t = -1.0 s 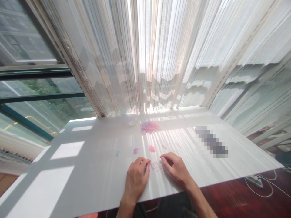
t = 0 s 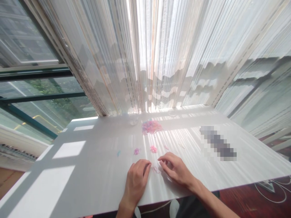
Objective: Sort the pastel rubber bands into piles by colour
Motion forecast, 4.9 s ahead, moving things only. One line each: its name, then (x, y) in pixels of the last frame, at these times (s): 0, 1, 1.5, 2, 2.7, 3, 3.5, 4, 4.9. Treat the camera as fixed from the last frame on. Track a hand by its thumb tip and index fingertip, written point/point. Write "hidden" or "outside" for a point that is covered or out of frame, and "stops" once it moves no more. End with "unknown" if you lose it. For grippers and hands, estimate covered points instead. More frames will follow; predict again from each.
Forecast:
pink rubber band: (157, 160) (153, 141) (156, 149) (155, 149) (155, 150) (155, 150) (154, 149) (154, 149) (158, 147)
left hand: (148, 164)/(151, 166) (151, 141)/(151, 141) (153, 149)/(154, 147) (151, 149)/(153, 148) (152, 150)/(153, 150) (150, 148)/(151, 150) (149, 147)/(151, 149) (150, 147)/(152, 148) (152, 148)/(152, 147)
right hand: (161, 162)/(158, 162) (157, 142)/(155, 144) (158, 147)/(157, 149) (159, 148)/(157, 150) (159, 148)/(158, 152) (159, 148)/(160, 152) (159, 149)/(158, 150) (159, 146)/(158, 149) (164, 145)/(163, 147)

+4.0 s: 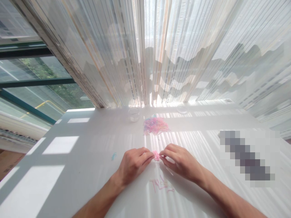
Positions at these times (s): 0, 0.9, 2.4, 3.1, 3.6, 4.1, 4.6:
pale yellow rubber band: hidden hidden hidden hidden (157, 178) (166, 161) (192, 156)
left hand: (151, 156)/(154, 156) (153, 158)/(154, 156) (150, 154)/(152, 155) (148, 182)/(153, 177) (147, 179)/(150, 181) (149, 180)/(150, 177) (148, 181)/(151, 183)
right hand: (163, 156)/(161, 158) (170, 154)/(168, 157) (166, 154)/(164, 155) (166, 170)/(166, 172) (159, 180)/(158, 176) (171, 161)/(170, 162) (195, 157)/(194, 157)

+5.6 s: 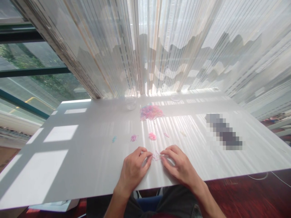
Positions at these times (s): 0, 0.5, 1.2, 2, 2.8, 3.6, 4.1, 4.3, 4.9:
purple rubber band: (155, 157) (154, 158) (155, 159) (156, 159) (156, 158) (131, 140) (134, 139) (134, 138) hidden
left hand: (150, 157)/(152, 156) (149, 157)/(152, 157) (152, 160)/(153, 158) (151, 160)/(153, 161) (151, 159)/(154, 159) (127, 141)/(128, 141) (130, 141)/(132, 139) (129, 142)/(130, 139) (145, 156)/(148, 156)

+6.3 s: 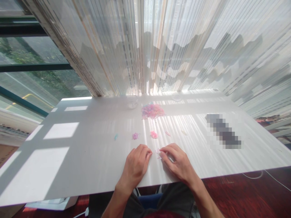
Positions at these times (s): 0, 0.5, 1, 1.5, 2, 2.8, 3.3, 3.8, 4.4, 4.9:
light pink rubber band: (157, 153) (157, 156) (157, 156) (157, 156) (158, 157) (158, 157) (161, 151) (158, 135) stops
left hand: (149, 152)/(151, 156) (153, 157)/(155, 156) (152, 156)/(154, 157) (152, 157)/(154, 157) (153, 157)/(154, 157) (153, 157)/(154, 159) (152, 155)/(152, 155) stops
right hand: (163, 153)/(160, 153) (162, 156)/(158, 157) (162, 156)/(159, 156) (162, 157)/(159, 157) (162, 156)/(159, 157) (163, 157)/(160, 157) (165, 151)/(164, 152) (162, 134)/(160, 136) stops

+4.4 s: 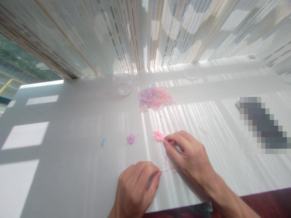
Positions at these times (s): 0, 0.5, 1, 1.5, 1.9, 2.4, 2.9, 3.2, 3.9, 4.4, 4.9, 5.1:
light pink rubber band: (162, 140) (165, 141) (168, 141) (175, 139) (184, 137) (185, 135) (182, 135) (181, 136) (184, 141) stops
left hand: (155, 171)/(158, 175) (155, 170)/(157, 175) (155, 170)/(158, 175) (152, 168)/(156, 168) (153, 164)/(155, 157) (159, 162)/(161, 151) (161, 161)/(163, 149) (158, 160)/(161, 151) (158, 162)/(159, 152) (157, 162)/(159, 154) (158, 168)/(164, 161) (160, 166)/(163, 163)
right hand: (168, 140)/(166, 143) (171, 141)/(168, 144) (175, 141)/(172, 144) (180, 139)/(177, 141) (192, 138)/(190, 140) (190, 138)/(187, 139) (188, 138)/(186, 138) (184, 143)/(177, 137) (191, 143)/(183, 141) (197, 145)/(187, 145) (189, 167)/(180, 166) (179, 171)/(174, 169)

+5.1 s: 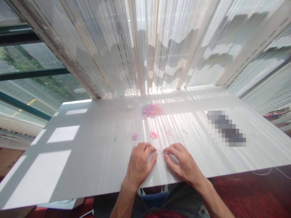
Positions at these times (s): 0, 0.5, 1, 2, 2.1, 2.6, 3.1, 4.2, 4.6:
purple rubber band: (159, 153) (157, 152) (158, 152) (157, 149) (157, 149) (157, 149) (153, 136) (138, 133) (136, 135)
left hand: (154, 153)/(156, 151) (152, 152)/(155, 153) (153, 153)/(156, 153) (153, 151)/(155, 150) (152, 151)/(155, 149) (152, 151)/(153, 150) (150, 137)/(150, 137) (135, 133)/(134, 133) (133, 136)/(132, 136)
right hand: (167, 155)/(163, 154) (167, 153)/(162, 148) (162, 153)/(160, 153) (163, 150)/(162, 152) (163, 150)/(162, 152) (164, 149)/(163, 151) (165, 148)/(164, 150) (164, 150)/(161, 150) (163, 149)/(161, 150)

